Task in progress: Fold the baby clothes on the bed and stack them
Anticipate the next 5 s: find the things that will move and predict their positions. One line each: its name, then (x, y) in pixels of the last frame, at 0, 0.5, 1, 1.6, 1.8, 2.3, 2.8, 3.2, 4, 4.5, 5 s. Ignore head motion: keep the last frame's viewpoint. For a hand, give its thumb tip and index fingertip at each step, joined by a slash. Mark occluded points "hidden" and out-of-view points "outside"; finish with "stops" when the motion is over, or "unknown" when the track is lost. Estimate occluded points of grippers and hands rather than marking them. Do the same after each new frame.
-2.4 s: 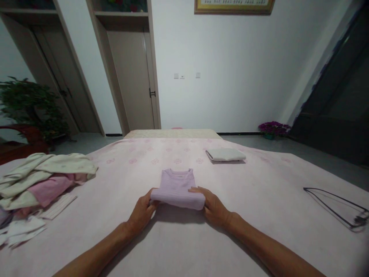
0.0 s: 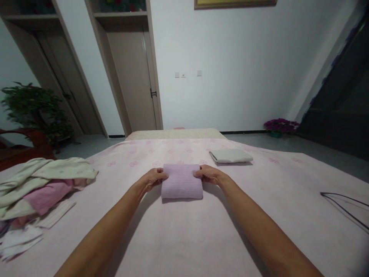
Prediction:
lilac baby top: (182, 182) (186, 193) (186, 193) (192, 197) (193, 194) (235, 145) (231, 152) (228, 152) (231, 153) stops
left hand: (170, 177)/(168, 174) (157, 203)/(167, 200) (173, 211)/(181, 199) (201, 222)/(203, 224) (204, 227)/(209, 226) (175, 198)/(180, 191) (174, 199)/(180, 194) (174, 199)/(180, 197) (173, 199)/(180, 197) (173, 199)/(179, 198) (171, 201)/(178, 200)
right hand: (194, 176)/(191, 172) (216, 199)/(203, 195) (204, 203)/(196, 202) (199, 193)/(199, 193) (198, 195)/(200, 192) (238, 146)/(243, 147) (234, 153)/(237, 152) (240, 150)/(240, 147) (222, 154)/(225, 149) (225, 166)/(227, 158) (221, 187)/(222, 178)

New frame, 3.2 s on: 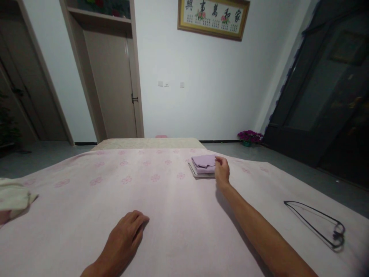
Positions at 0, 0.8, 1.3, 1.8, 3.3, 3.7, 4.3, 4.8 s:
cream patterned baby shirt with purple collar: (13, 195) (13, 195) (13, 195) (13, 195) outside (48, 203) (150, 205) (150, 205)
crumpled cream baby garment: hidden hidden hidden hidden outside outside (5, 233) outside
left hand: (141, 226)/(149, 222) (139, 226)/(148, 223) (138, 227)/(146, 225) (135, 232)/(144, 228) outside unknown
right hand: (216, 162)/(216, 158) (200, 165)/(203, 160) (202, 178)/(205, 169) (197, 202)/(199, 192) stops

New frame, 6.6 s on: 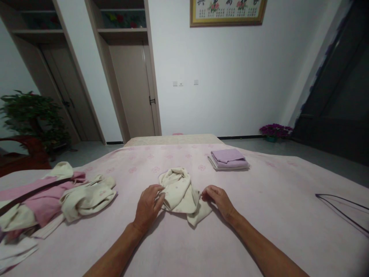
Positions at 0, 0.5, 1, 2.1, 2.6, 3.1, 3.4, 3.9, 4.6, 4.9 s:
cream patterned baby shirt with purple collar: (181, 193) (179, 192) (180, 193) (177, 193) (181, 195) (182, 197) (179, 197) (182, 197) (187, 209) (189, 210)
left hand: (162, 195)/(165, 190) (166, 196)/(167, 197) (168, 188)/(169, 187) (154, 184)/(156, 179) (163, 191)/(165, 191) (173, 197)/(175, 191) (158, 184)/(159, 186) (166, 190)/(168, 188) (143, 182)/(146, 176) (157, 188)/(158, 182)
right hand: (206, 186)/(203, 194) (194, 203)/(192, 208) (194, 204)/(192, 207) (199, 198)/(194, 189) (200, 200)/(195, 197) (200, 201)/(195, 199) (197, 207)/(192, 195) (207, 203)/(200, 198) (203, 194)/(200, 191) (202, 203)/(200, 201)

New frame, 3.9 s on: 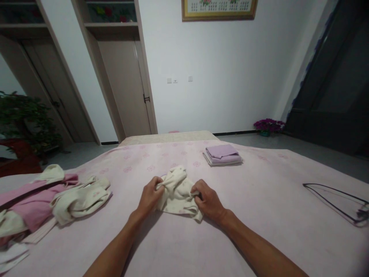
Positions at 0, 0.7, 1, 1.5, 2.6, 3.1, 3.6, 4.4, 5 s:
cream patterned baby shirt with purple collar: (178, 193) (183, 205) (185, 206) (185, 197) (169, 182) (179, 214) (181, 215) (185, 215) (184, 215)
left hand: (161, 188)/(163, 185) (138, 181)/(141, 175) (153, 186)/(153, 180) (145, 187)/(146, 184) (72, 138)/(76, 140) (149, 175)/(148, 177) (172, 178)/(174, 174) (185, 187)/(185, 177) (186, 187)/(186, 177)
right hand: (201, 198)/(194, 194) (197, 189)/(194, 186) (197, 199)/(195, 197) (217, 173)/(215, 170) unknown

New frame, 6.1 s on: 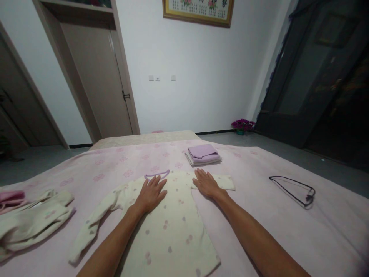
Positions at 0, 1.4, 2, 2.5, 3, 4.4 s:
cream patterned baby shirt with purple collar: (167, 221) (167, 221) (165, 223) (163, 224) (163, 223) (157, 229)
crumpled cream baby garment: (36, 220) outside outside stops
left hand: (165, 191)/(166, 181) (61, 210)/(70, 201) (88, 224)/(86, 226) (69, 213)/(70, 206) (64, 213)/(69, 206) (128, 237)/(133, 212)

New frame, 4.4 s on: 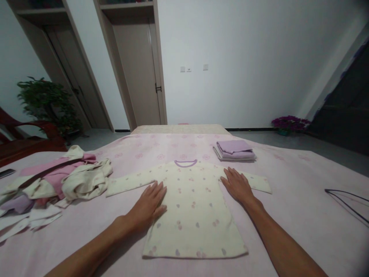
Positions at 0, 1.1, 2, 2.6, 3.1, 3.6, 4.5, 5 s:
left hand: (164, 205)/(168, 188) (177, 198)/(176, 184) unknown
right hand: (223, 178)/(226, 170) (225, 176)/(227, 170) (192, 170)/(196, 162) (183, 176)/(186, 166) (183, 192)/(187, 179) (202, 199)/(205, 183) (210, 200)/(207, 192) (214, 269)/(201, 238)

